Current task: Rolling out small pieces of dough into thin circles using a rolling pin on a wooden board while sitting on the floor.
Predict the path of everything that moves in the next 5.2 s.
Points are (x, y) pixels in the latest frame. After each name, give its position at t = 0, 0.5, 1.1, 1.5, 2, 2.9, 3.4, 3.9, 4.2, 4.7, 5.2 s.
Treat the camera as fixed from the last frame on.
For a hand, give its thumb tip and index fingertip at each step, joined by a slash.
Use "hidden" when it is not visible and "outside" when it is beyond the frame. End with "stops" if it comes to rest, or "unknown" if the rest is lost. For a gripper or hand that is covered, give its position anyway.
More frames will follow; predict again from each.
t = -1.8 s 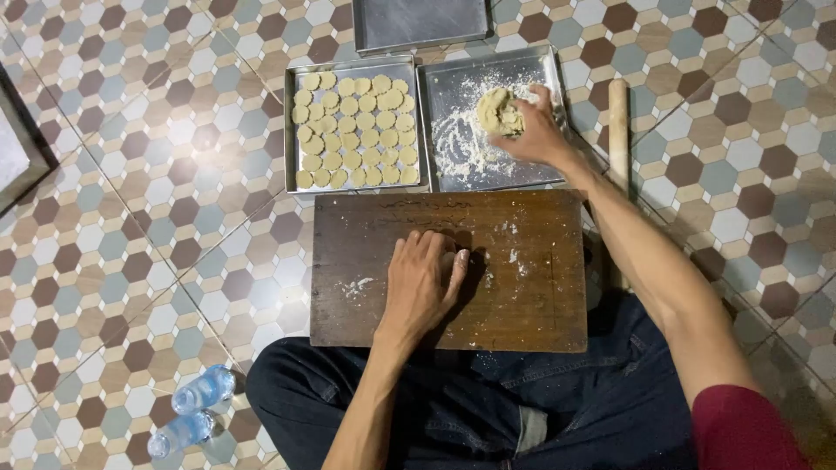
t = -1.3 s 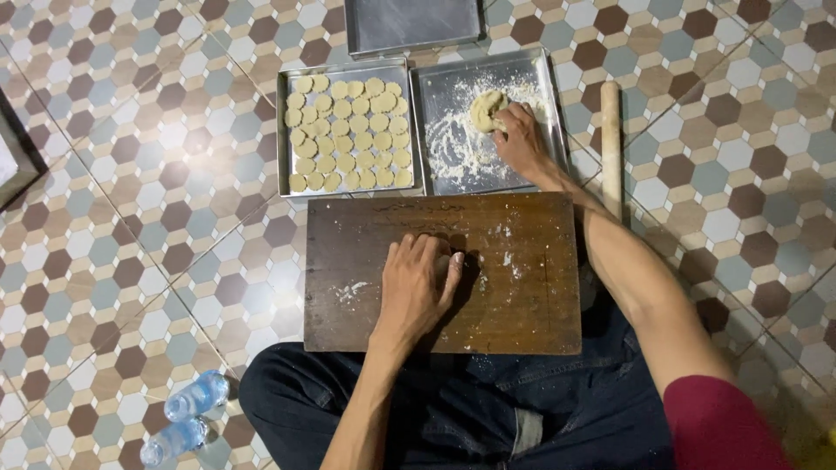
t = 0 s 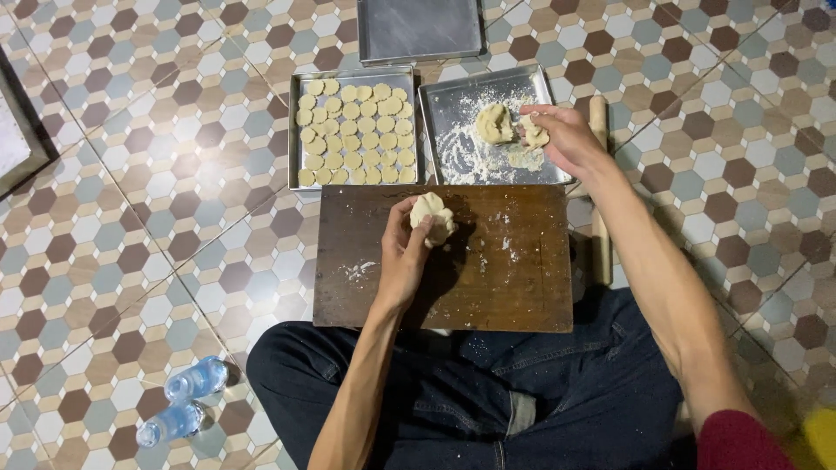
small piece of pale dough: (432, 218) (443, 229) (440, 267) (483, 285) (516, 274) (477, 260) (528, 273) (488, 270) (471, 269) (471, 286) (435, 253)
left hand: (429, 218)/(427, 199) (426, 217)/(446, 203) (390, 229)/(441, 262) (456, 272)/(477, 237) (481, 262)/(493, 243) (461, 280)/(469, 217) (488, 253)/(495, 256) (480, 264)/(478, 259) (461, 265)/(460, 241) (451, 232)/(455, 292) (434, 252)/(451, 234)
right hand: (535, 118)/(521, 109) (457, 250)/(446, 225) (455, 272)/(447, 239) (494, 256)/(461, 253) (571, 229)/(523, 255) (478, 283)/(479, 222) (578, 252)/(525, 260) (516, 241)/(467, 241) (484, 257)/(454, 255) (503, 239)/(469, 272) (455, 272)/(450, 274)

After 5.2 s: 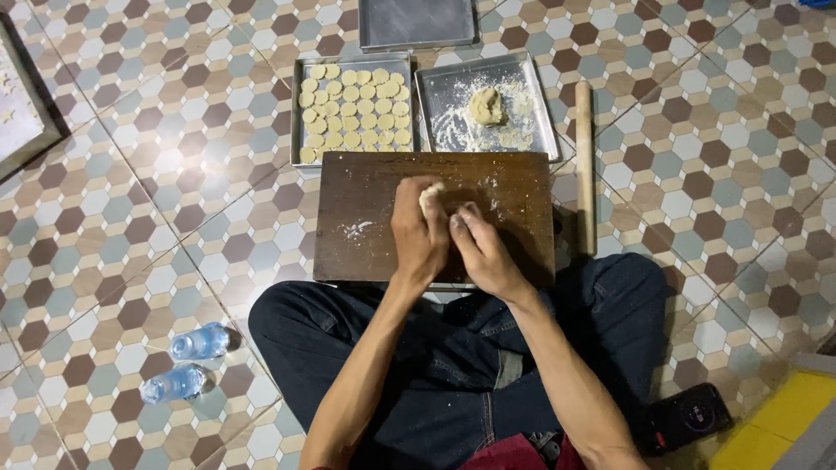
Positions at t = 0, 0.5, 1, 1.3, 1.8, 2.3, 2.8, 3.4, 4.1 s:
small piece of pale dough: (430, 200) (426, 199) (487, 232) (462, 241) (447, 203) (448, 216) (501, 200) (478, 231) (420, 213)
left hand: (429, 195)/(444, 185) (393, 178)/(438, 186) (453, 210)/(474, 234) (408, 184)/(448, 224) (424, 191)/(432, 177) (413, 185)/(442, 224) (482, 215)/(483, 194) (473, 228)/(479, 205) (366, 182)/(414, 201)
right hand: (448, 221)/(443, 228) (461, 209)/(466, 213) (516, 200)/(480, 225) (497, 190)/(474, 217) (460, 222)/(447, 203) (456, 217)/(447, 192) (512, 194)/(501, 187) (514, 197)/(464, 198) (426, 241)/(429, 203)

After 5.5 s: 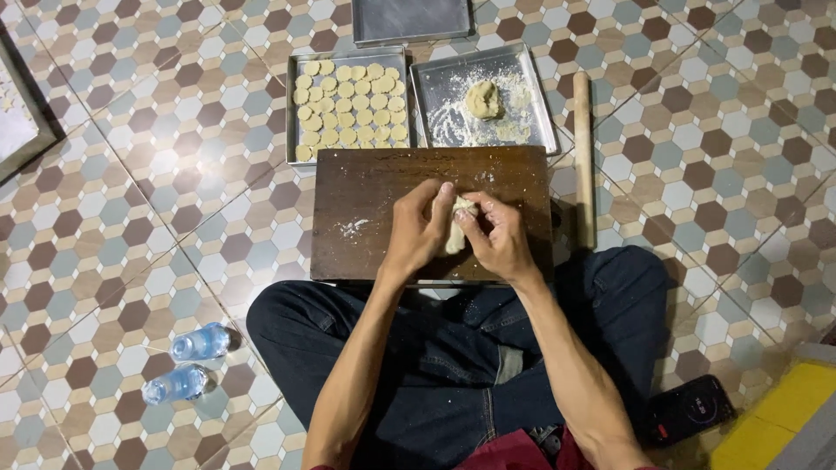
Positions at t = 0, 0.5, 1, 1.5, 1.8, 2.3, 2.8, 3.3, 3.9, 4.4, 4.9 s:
small piece of pale dough: (457, 225) (434, 209) (449, 227) (434, 205) (435, 208) (447, 208) (417, 195) (478, 245) (508, 210) (442, 203) (433, 202)
left hand: (454, 186)/(457, 210) (381, 175)/(414, 211) (420, 178)/(427, 224) (445, 207)/(420, 180) (440, 207)/(397, 163) (451, 209)/(441, 179) (401, 167)/(421, 166) (402, 199)/(477, 196) (435, 192)/(469, 185) (418, 185)/(435, 196) (398, 174)/(437, 213)
right hand: (452, 215)/(451, 203) (429, 229)/(429, 214) (453, 224)/(445, 220) (490, 189)/(485, 177) (597, 155)/(601, 156) (535, 190)/(534, 187) (479, 223)/(469, 187) (446, 258)/(445, 193) (566, 155)/(534, 198) (507, 193)/(460, 163) (434, 231)/(429, 189)

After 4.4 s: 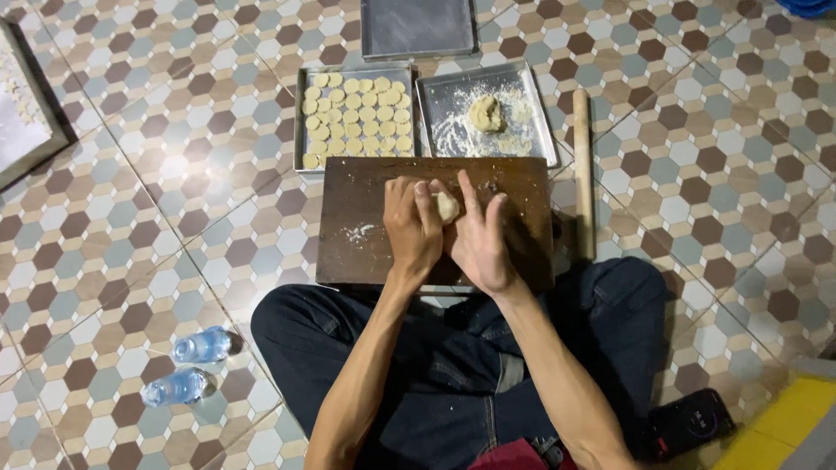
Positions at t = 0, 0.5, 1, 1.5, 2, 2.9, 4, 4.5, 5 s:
small piece of pale dough: (444, 205) (435, 204) (530, 205) (514, 226) (457, 219) (475, 233) (429, 219) (433, 219) (437, 218)
wooden rolling pin: (584, 175) (584, 175) (584, 175) (584, 175) (584, 175) (584, 175) (584, 175) (582, 175) (576, 115)
left hand: (421, 186)/(437, 199) (402, 175)/(439, 215) (453, 220)/(474, 226) (457, 209)/(467, 207) (469, 213)/(472, 187) (420, 201)/(468, 225) (443, 194)/(442, 222) (453, 198)/(447, 162) (423, 174)/(429, 144)
right hand: (508, 195)/(462, 167) (436, 232)/(431, 191) (592, 185)/(532, 179) (540, 179)/(519, 220) (505, 192)/(449, 227) (445, 239)/(451, 213) (561, 161)/(553, 143) (567, 199)/(586, 199) (588, 166)/(595, 155)

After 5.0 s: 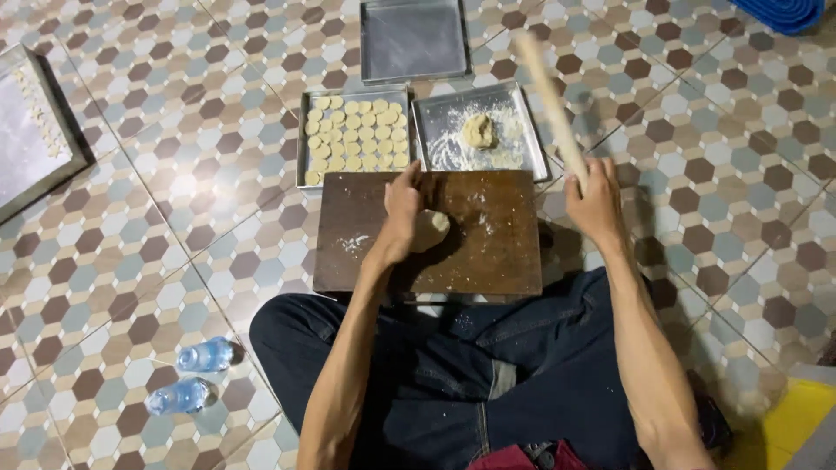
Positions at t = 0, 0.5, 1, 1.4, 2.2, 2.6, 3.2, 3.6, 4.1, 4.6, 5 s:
small piece of pale dough: (430, 230) (430, 230) (430, 230) (430, 230) (430, 230) (424, 199) (429, 206) (431, 216) (441, 254) (448, 295) (442, 249)
wooden rolling pin: (559, 128) (428, 216) (424, 214) (423, 248) (432, 221) (428, 199) (434, 206) (435, 214) (437, 254) (447, 295) (441, 250)
left hand: (409, 188)/(417, 159) (412, 151)/(401, 164) (419, 162)/(396, 164) (419, 214)/(390, 192) (402, 172)/(393, 158) (408, 140)/(392, 136) (405, 161)/(412, 135) (401, 168)/(382, 166) (413, 222)/(388, 199) (427, 288)/(404, 255) (412, 212)/(401, 186)
right hand: (573, 176)/(580, 166) (455, 231)/(456, 214) (465, 178)/(485, 153) (462, 237)/(480, 202) (470, 190)/(496, 150) (471, 149)/(501, 118) (465, 144)/(491, 115) (467, 162)/(491, 130) (477, 234)/(494, 191) (489, 295)/(499, 247) (484, 217)/(501, 176)

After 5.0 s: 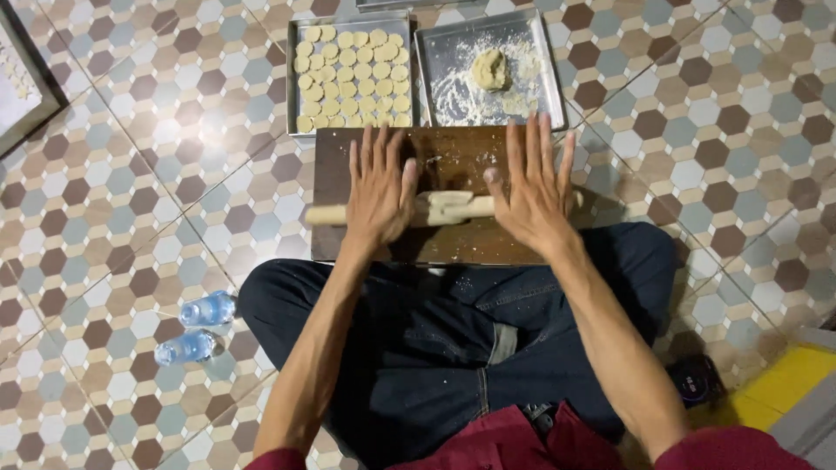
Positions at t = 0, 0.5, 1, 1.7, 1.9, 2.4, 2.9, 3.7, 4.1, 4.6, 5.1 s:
small piece of pale dough: (443, 208) (433, 144) (436, 170) (454, 179) (458, 178) (455, 201) (447, 206) (445, 207) (453, 201) (463, 206) (452, 197)
wooden rolling pin: (443, 208) (436, 153) (439, 162) (450, 166) (449, 162) (444, 156) (451, 156) (453, 152) (464, 140) (479, 145) (493, 130)
left hand: (413, 164)/(402, 134) (396, 72)/(385, 53) (418, 134)/(410, 139) (447, 182)/(435, 147) (436, 182)/(429, 172) (428, 201)/(430, 203) (420, 205)/(418, 210) (412, 220)/(411, 217) (440, 198)/(443, 180) (457, 205)/(456, 162) (448, 193)/(434, 169)
right hand: (493, 169)/(514, 121) (487, 63)/(518, 13) (474, 174)/(472, 153) (494, 179)/(485, 168) (493, 184)/(485, 163) (497, 177)/(483, 155) (500, 175)/(485, 151) (504, 170)/(488, 144) (499, 174)/(501, 154) (520, 182)/(517, 161) (537, 185)/(537, 159)

